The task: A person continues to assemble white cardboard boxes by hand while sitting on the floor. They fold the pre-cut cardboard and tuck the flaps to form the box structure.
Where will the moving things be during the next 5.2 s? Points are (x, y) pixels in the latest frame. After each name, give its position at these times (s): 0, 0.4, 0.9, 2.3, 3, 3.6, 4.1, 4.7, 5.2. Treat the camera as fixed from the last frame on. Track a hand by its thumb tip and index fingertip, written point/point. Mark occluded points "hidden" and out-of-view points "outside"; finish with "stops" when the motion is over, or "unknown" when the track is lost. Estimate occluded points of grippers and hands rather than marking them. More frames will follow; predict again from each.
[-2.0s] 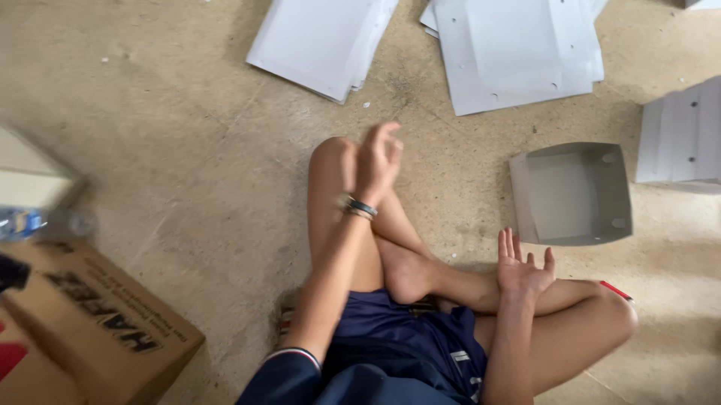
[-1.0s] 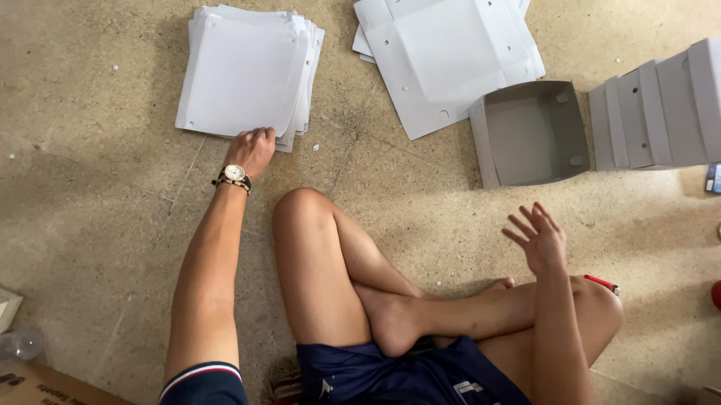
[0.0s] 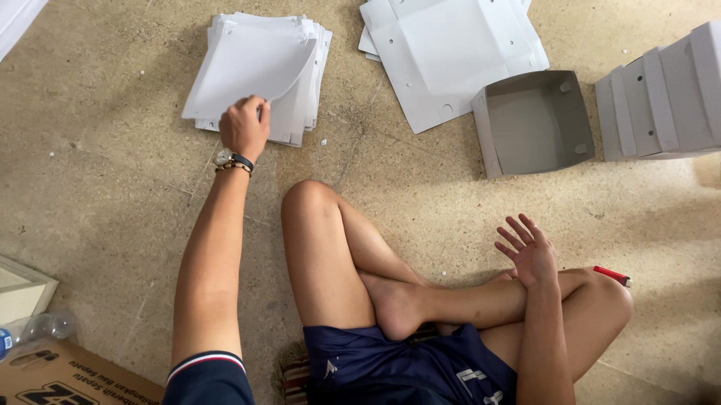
white and grey cardboard lid blank: (250, 72) (216, 27) (212, 50) (441, 249) (463, 222) (455, 202) (463, 204) (490, 199) (453, 191)
flat white pre-cut cardboard sheet: (282, 113) (282, 113) (269, 134) (263, 120) stops
left hand: (266, 105)/(264, 107) (165, 30)/(165, 39) outside/(120, 7) (425, 205)/(404, 204) (427, 226)/(413, 206) (424, 203)/(403, 185) (402, 200)/(402, 196) (442, 226)/(452, 208) (464, 245)/(453, 245)
right hand: (532, 225)/(521, 216) (535, 228)/(524, 218) (537, 227)/(523, 218) (466, 253)/(497, 214) (508, 233)/(530, 207) (498, 233)/(507, 218) (437, 254)/(446, 231) (464, 237)/(469, 239) (487, 237)/(497, 229)

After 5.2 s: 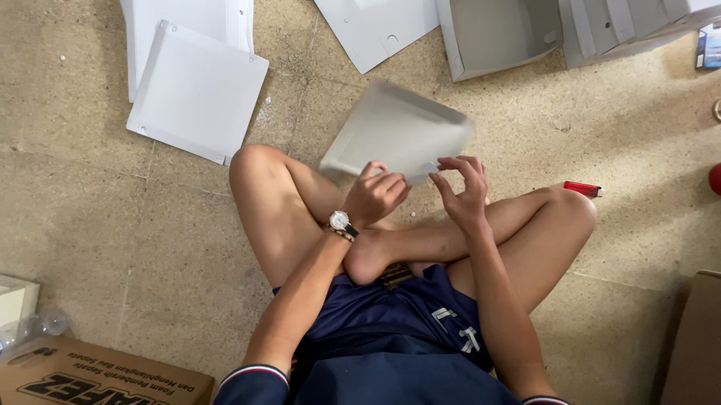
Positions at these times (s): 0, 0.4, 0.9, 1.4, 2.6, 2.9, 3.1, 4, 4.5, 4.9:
white and grey cardboard lid blank: (397, 133) (378, 142) (382, 125) (381, 126) (384, 115) (383, 116) (383, 116) (389, 112) stops
left hand: (413, 187)/(402, 188) (425, 177)/(414, 180) (445, 150)/(432, 138) (464, 135)/(462, 136) (443, 145)/(450, 141) stops
right hand: (431, 174)/(439, 163) (436, 163)/(455, 141) (447, 156)/(445, 152) (448, 156)/(446, 154) (449, 150)/(446, 150) stops

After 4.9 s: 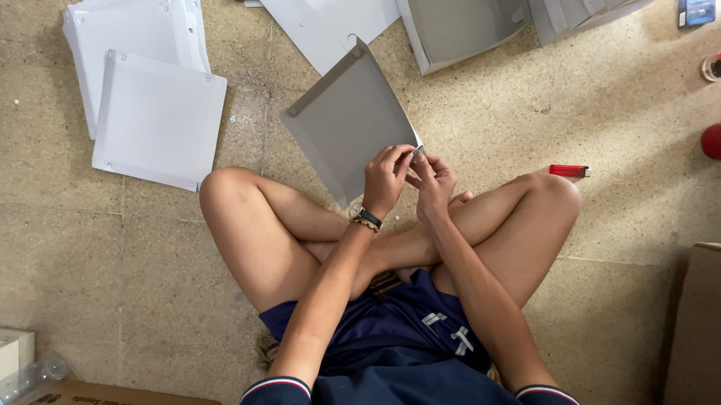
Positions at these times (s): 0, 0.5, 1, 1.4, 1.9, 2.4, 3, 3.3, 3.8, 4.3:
white and grey cardboard lid blank: (350, 121) (351, 118) (345, 118) (352, 127) (340, 120) (349, 115) (368, 105) (365, 101) (370, 96) (371, 98)
left hand: (411, 154)/(413, 149) (411, 158)/(418, 155) (406, 160)/(408, 153) (416, 160)/(416, 159) (390, 154)/(395, 139) (344, 201)/(338, 176) (368, 181)/(364, 181) (368, 171)/(364, 163) (383, 168)/(382, 161) (378, 163)/(385, 157)
right hand: (419, 155)/(418, 156) (419, 156)/(417, 157) (417, 166)/(406, 156) (426, 164)/(418, 160) (444, 160)/(438, 155) (363, 187)/(372, 194) (382, 176)/(384, 175) (379, 173)/(387, 164) (385, 167)/(401, 151) (386, 165)/(402, 150)

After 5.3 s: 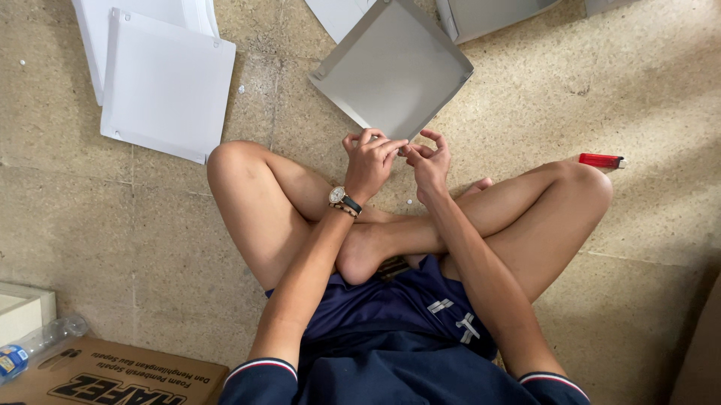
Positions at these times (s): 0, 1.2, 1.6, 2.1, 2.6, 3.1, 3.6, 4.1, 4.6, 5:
white and grey cardboard lid blank: (391, 72) (385, 74) (389, 84) (412, 99) (392, 93) (384, 90) (353, 99) (356, 101) (356, 100) (350, 98)
left hand: (395, 148)/(407, 142) (381, 152)/(384, 154) (405, 160)/(408, 153) (340, 146)/(354, 137) (371, 159)/(368, 161) (391, 157)/(385, 159) (396, 146)/(391, 145) (400, 160)/(394, 164) (399, 159)/(394, 162) (403, 158)/(400, 151)
right hand: (403, 146)/(422, 132) (423, 146)/(427, 128) (416, 149)/(429, 135) (443, 143)/(469, 122) (444, 136)/(477, 120) (392, 170)/(396, 174) (412, 150)/(410, 158) (416, 147)/(414, 155) (415, 150)/(414, 156) (406, 147)/(406, 150)

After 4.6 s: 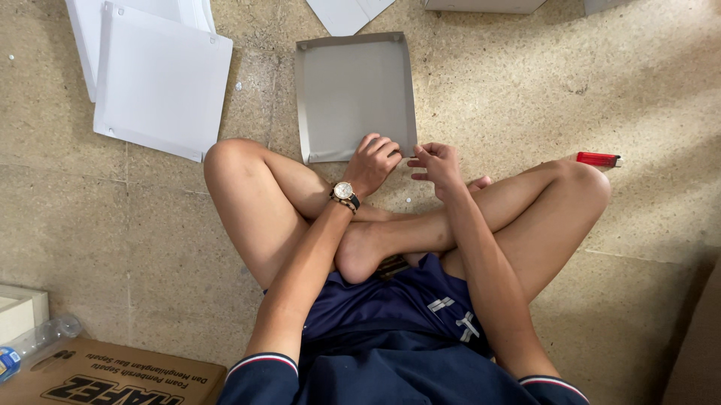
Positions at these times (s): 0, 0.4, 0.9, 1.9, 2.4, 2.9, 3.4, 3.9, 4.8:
left hand: (400, 157)/(395, 159) (403, 155)/(400, 149) (410, 124)/(413, 122) (421, 125)/(423, 123) (420, 126)/(422, 124) (422, 125)/(426, 123) (426, 132)/(428, 126) (415, 134)/(411, 134) (326, 165)/(334, 154)
right hand: (416, 147)/(415, 154) (407, 144)/(406, 147) (416, 140)/(416, 140) (433, 124)/(423, 126) (431, 125)/(423, 126) (433, 123)/(426, 126) (433, 125)/(426, 127) (449, 123)/(434, 128) (392, 158)/(397, 167)

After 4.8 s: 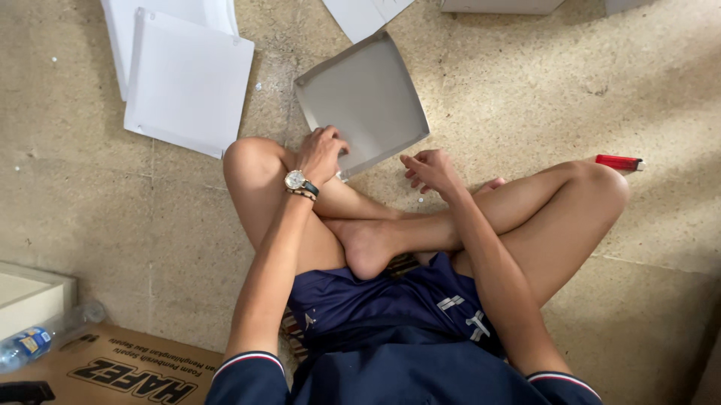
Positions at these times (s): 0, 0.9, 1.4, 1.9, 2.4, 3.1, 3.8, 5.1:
white and grey cardboard lid blank: (362, 104) (395, 92) (394, 84) (397, 78) (400, 71) (394, 71) (393, 71) (383, 79)
left hand: (339, 164)/(347, 154) (393, 171)/(389, 167) (396, 161)/(394, 162) (401, 151)/(397, 144) (412, 148)/(406, 144) (414, 141)/(413, 142) (414, 143)/(415, 137) (408, 147)/(401, 149)
right hand: (403, 157)/(408, 167) (400, 162)/(404, 166) (408, 155)/(409, 161) (406, 152)/(408, 158) (414, 145)/(412, 152) (418, 138)/(414, 143) (417, 136)/(415, 142) (425, 128)/(418, 138)

